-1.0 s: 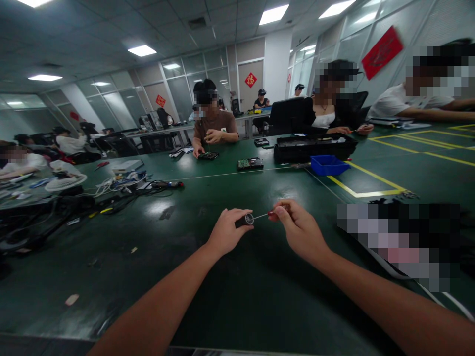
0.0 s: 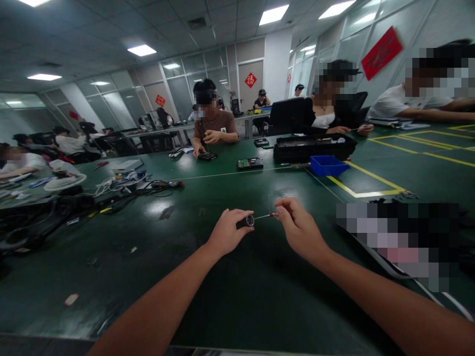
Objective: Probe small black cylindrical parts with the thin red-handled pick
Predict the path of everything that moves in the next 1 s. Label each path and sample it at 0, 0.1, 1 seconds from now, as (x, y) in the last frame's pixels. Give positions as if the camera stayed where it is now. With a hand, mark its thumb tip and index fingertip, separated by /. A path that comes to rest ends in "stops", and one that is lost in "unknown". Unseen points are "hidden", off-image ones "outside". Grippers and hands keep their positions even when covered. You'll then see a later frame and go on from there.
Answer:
thin red-handled pick: (272, 215) (271, 212) (283, 195)
right hand: (277, 207)/(273, 207) (276, 205)/(275, 204) (292, 193)/(287, 190)

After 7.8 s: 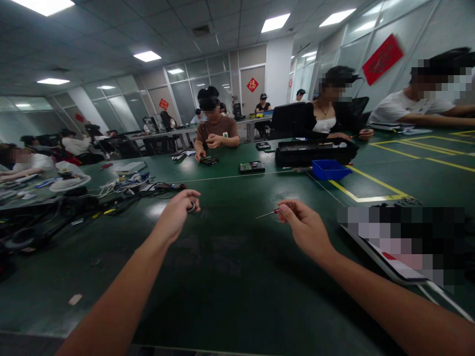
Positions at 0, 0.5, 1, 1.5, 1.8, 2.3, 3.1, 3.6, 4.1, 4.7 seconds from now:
small black cylindrical part: (191, 206) (243, 223) (245, 222) (247, 225) (247, 225) (248, 226) (247, 225) (249, 226) (240, 216) hidden
small round insert: hidden (244, 222) (248, 220) (251, 224) (251, 224) (252, 225) (252, 224) (255, 227) (256, 231) hidden
left hand: (194, 206)/(199, 196) (248, 229)/(250, 218) (252, 228)/(253, 216) (255, 232)/(256, 220) (255, 232)/(256, 220) (255, 232)/(256, 220) (253, 232)/(255, 218) (253, 234)/(256, 221) (250, 219)/(247, 213) (259, 234)/(256, 230)
right hand: (281, 205)/(276, 206) (281, 207)/(276, 207) (277, 210)/(273, 210) (276, 214)/(271, 218) (278, 212)/(270, 211) (278, 207)/(275, 210) (280, 210)/(276, 212) (276, 214)/(273, 217) (278, 211)/(274, 214) (277, 211)/(274, 213)

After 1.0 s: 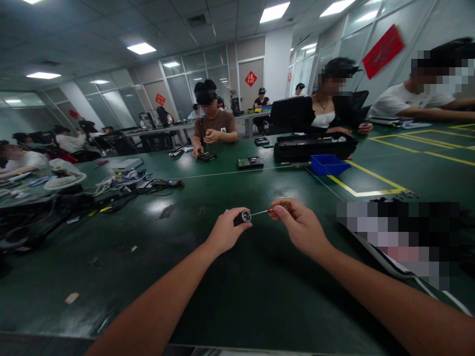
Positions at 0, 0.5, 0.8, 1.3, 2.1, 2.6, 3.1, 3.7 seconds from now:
small round insert: (246, 216) (249, 220) (249, 220) (249, 221) (249, 220) (252, 222) (254, 226) hidden
left hand: (250, 224)/(251, 212) (252, 227)/(254, 215) (253, 228)/(253, 216) (253, 228)/(254, 216) (251, 227)/(253, 214) (251, 230)/(254, 217) (247, 215)/(244, 209) (256, 230)/(254, 226)

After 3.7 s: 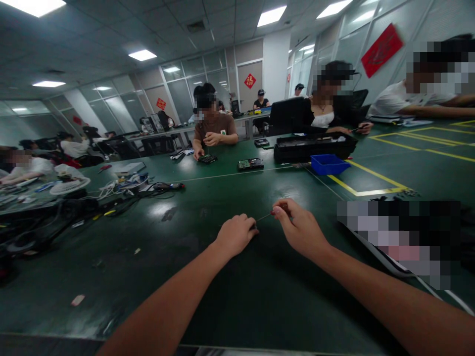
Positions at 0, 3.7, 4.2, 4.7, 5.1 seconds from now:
small black cylindrical part: hidden hidden hidden (76, 238) (181, 208)

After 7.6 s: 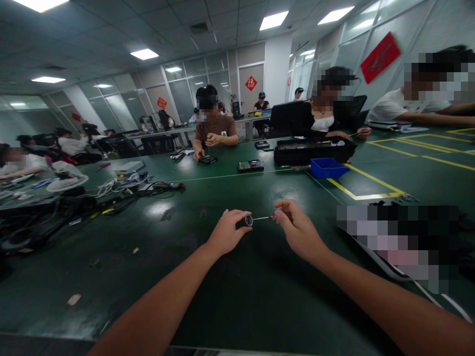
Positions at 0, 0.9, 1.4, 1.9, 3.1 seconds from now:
small black cylindrical part: (245, 222) (243, 221) (244, 221) (240, 215) (216, 201)
left hand: (250, 228)/(253, 215) (247, 226)/(252, 213) (247, 227)/(252, 214) (246, 220)/(247, 204) (223, 200)/(226, 200)
right hand: (276, 210)/(273, 209) (281, 203)/(276, 208) (280, 204)/(275, 209) (284, 202)/(279, 208) (284, 202)/(279, 207)

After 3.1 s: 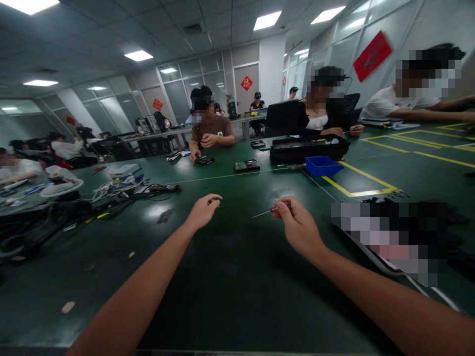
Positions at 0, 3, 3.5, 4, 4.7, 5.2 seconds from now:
thin red-handled pick: (271, 211) (267, 214) (266, 213) (267, 214) (266, 221) (263, 215)
small black cylindrical part: hidden hidden hidden (53, 252) (236, 213) (239, 223)
right hand: (278, 202)/(274, 207) (273, 204)/(269, 208) (274, 204)/(270, 209) (272, 204)/(268, 209) (267, 210)/(266, 217) (268, 209)/(264, 210)

